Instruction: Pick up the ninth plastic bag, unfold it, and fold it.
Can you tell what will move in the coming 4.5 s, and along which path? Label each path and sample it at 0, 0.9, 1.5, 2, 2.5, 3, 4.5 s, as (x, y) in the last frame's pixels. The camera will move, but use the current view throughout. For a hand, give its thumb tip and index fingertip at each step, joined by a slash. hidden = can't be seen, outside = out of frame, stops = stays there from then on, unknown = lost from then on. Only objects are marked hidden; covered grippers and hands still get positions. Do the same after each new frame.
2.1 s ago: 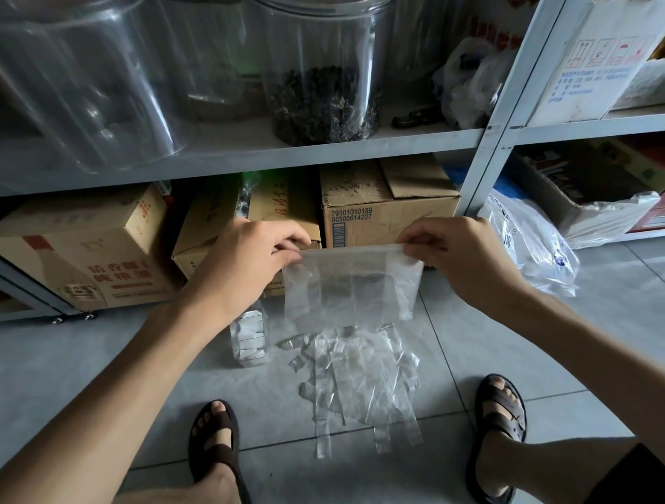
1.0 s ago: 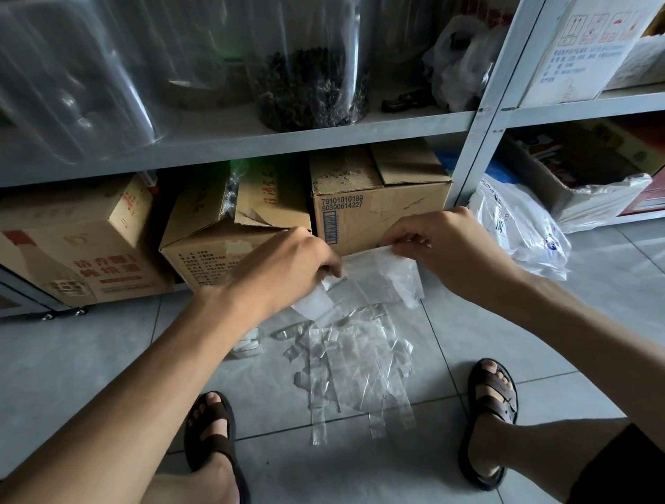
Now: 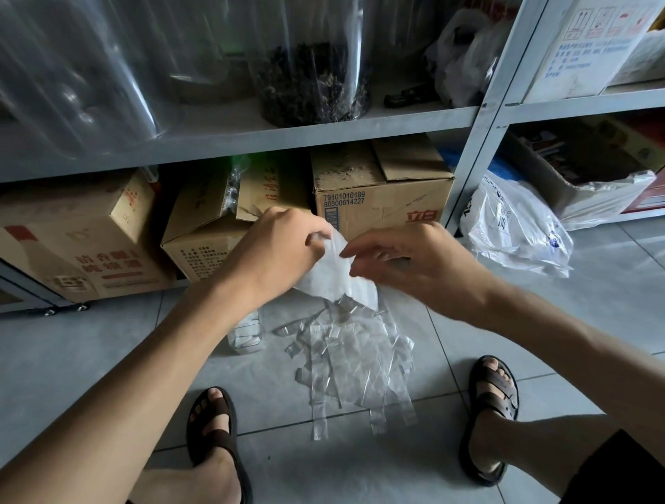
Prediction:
clear plastic bag: (338, 272) (360, 287) (356, 271) (350, 280) (346, 279) (340, 279) (354, 253)
left hand: (309, 233)/(330, 238) (362, 249)/(359, 251) (345, 234)/(344, 218) (354, 226)/(352, 235) (342, 207)/(345, 220) (336, 205)/(333, 219) (332, 234)/(339, 245)
right hand: (356, 264)/(346, 257) (364, 257)/(364, 249) (370, 245)/(371, 245) (360, 252)/(362, 254) (358, 251)/(361, 256) (361, 277)/(359, 271) (372, 243)/(361, 246)

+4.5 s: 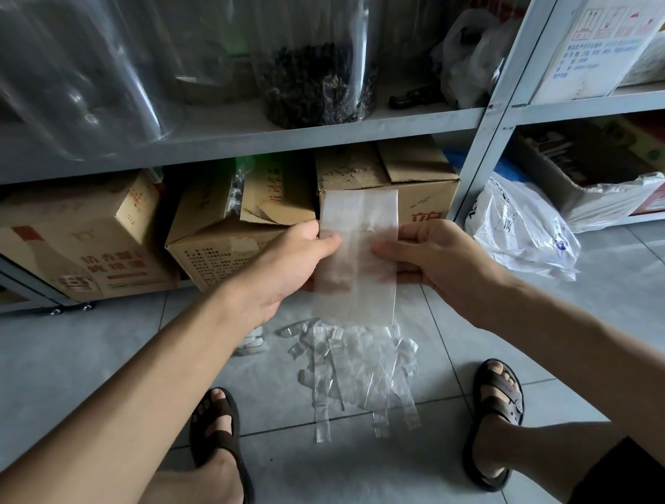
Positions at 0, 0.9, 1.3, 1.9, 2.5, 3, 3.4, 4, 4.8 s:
clear plastic bag: (357, 257) (355, 241) (363, 231) (357, 254) (357, 268) (359, 262) (360, 267) (365, 264) (359, 242)
left hand: (336, 237)/(343, 248) (330, 242)/(335, 235) (334, 233)/(341, 222) (324, 236)/(339, 226) (341, 248)/(349, 251) (343, 240)/(348, 238) (344, 239)/(350, 240) (343, 237)/(346, 236) (352, 268)/(343, 240)
right hand: (376, 246)/(365, 249) (384, 247)/(377, 248) (390, 238)/(385, 232) (396, 236)/(389, 236) (389, 242)/(378, 247) (376, 254)/(381, 229) (373, 255)/(373, 233) (383, 225)/(380, 237) (373, 253)/(364, 240)

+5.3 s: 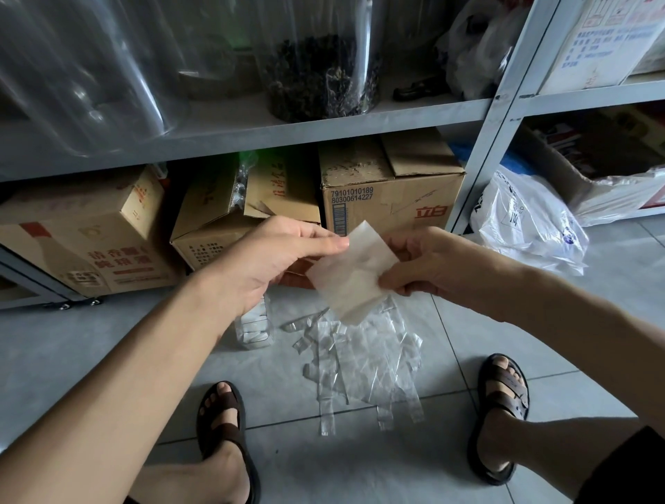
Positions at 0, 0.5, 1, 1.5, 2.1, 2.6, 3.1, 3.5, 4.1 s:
clear plastic bag: (353, 271) (351, 244) (357, 241) (360, 246) (361, 254) (366, 268) (352, 254) (353, 256) (364, 251)
left hand: (354, 249)/(350, 253) (342, 232)/(335, 239) (337, 244)/(339, 239) (332, 242)/(343, 234) (325, 240)/(345, 247) (350, 271)/(355, 255) (326, 250)/(337, 240) (346, 265)/(353, 242) (361, 256)/(363, 246)
right hand: (380, 288)/(364, 273) (367, 253)/(356, 252) (374, 249)/(376, 250) (382, 245)/(376, 240) (390, 246)/(378, 251) (376, 254)/(369, 271) (371, 285)/(369, 276) (372, 261)/(373, 256) (374, 260)/(372, 256)

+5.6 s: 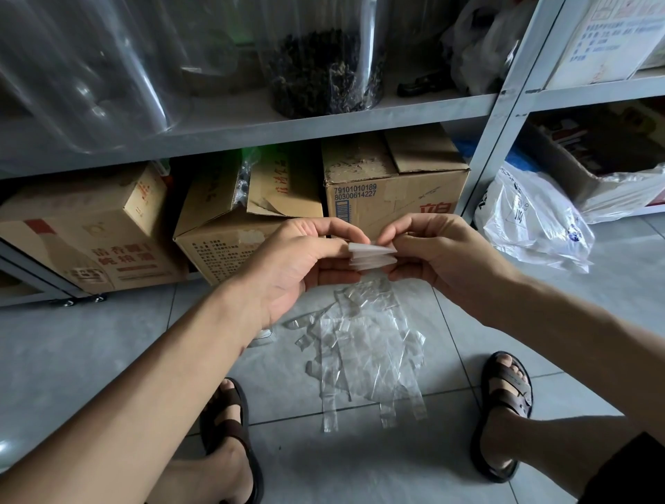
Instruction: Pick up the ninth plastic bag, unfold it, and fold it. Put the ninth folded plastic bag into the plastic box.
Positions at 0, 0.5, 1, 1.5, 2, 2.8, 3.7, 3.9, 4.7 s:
clear plastic bag: (371, 256) (376, 260) (370, 258) (367, 254) (336, 260) (221, 271) (246, 299) stops
left hand: (353, 251)/(368, 247) (365, 264)/(369, 251) (369, 261)/(366, 245) (357, 264)/(361, 254) (329, 279)/(337, 260) (219, 283)/(220, 266) (233, 308)/(233, 308) (234, 309)/(234, 308) (235, 307)/(231, 302)
right hand: (386, 246)/(380, 249) (387, 247)/(378, 253) (373, 262)/(377, 250) (373, 265)/(377, 254) (347, 281)/(348, 264) (234, 275)/(225, 271) (264, 294)/(258, 296) (257, 297)/(247, 296) (252, 297)/(243, 292)

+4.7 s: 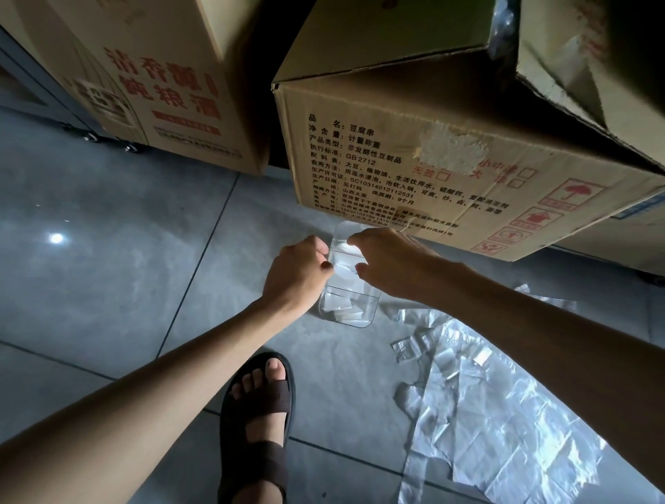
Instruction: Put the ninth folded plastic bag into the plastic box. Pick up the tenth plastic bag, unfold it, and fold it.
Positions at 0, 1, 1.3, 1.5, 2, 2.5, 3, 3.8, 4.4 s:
clear plastic bag: hidden (507, 409) (517, 406) (540, 424) hidden hidden hidden hidden hidden
left hand: (328, 259)/(324, 248) (486, 428)/(482, 419) (495, 416)/(493, 413) (510, 433)/(508, 429) unknown
right hand: (365, 257)/(349, 240) (510, 408)/(521, 394) (531, 406)/(538, 397) (561, 425)/(566, 431) unknown

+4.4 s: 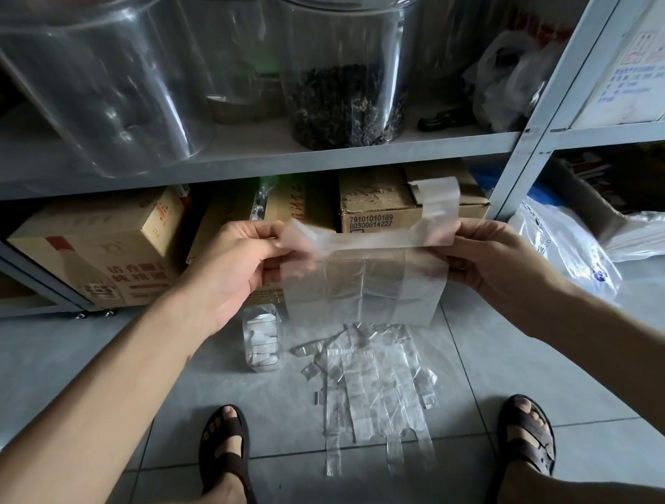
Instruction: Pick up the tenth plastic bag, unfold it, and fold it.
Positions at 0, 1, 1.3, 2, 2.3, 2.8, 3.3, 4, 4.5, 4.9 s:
clear plastic bag: (366, 268) (369, 272) (364, 268) (367, 285) (364, 286) (368, 286) (387, 304) (404, 317) (387, 324) (377, 293)
left hand: (292, 251)/(312, 247) (289, 247)/(320, 248) (315, 248)/(317, 242) (338, 264)/(350, 260) (343, 264)/(328, 234) (355, 267)/(363, 262) (373, 285)/(364, 276) (389, 298)/(380, 282) (394, 301)/(385, 302) (371, 269)/(371, 274)
right hand: (432, 244)/(418, 244) (448, 253)/(427, 262) (451, 259)/(437, 272) (393, 273)/(393, 271) (394, 272)/(391, 270) (393, 279)/(393, 278) (406, 281)/(407, 287) (425, 274)/(404, 275) (407, 270)/(416, 256) (405, 264)/(402, 261)

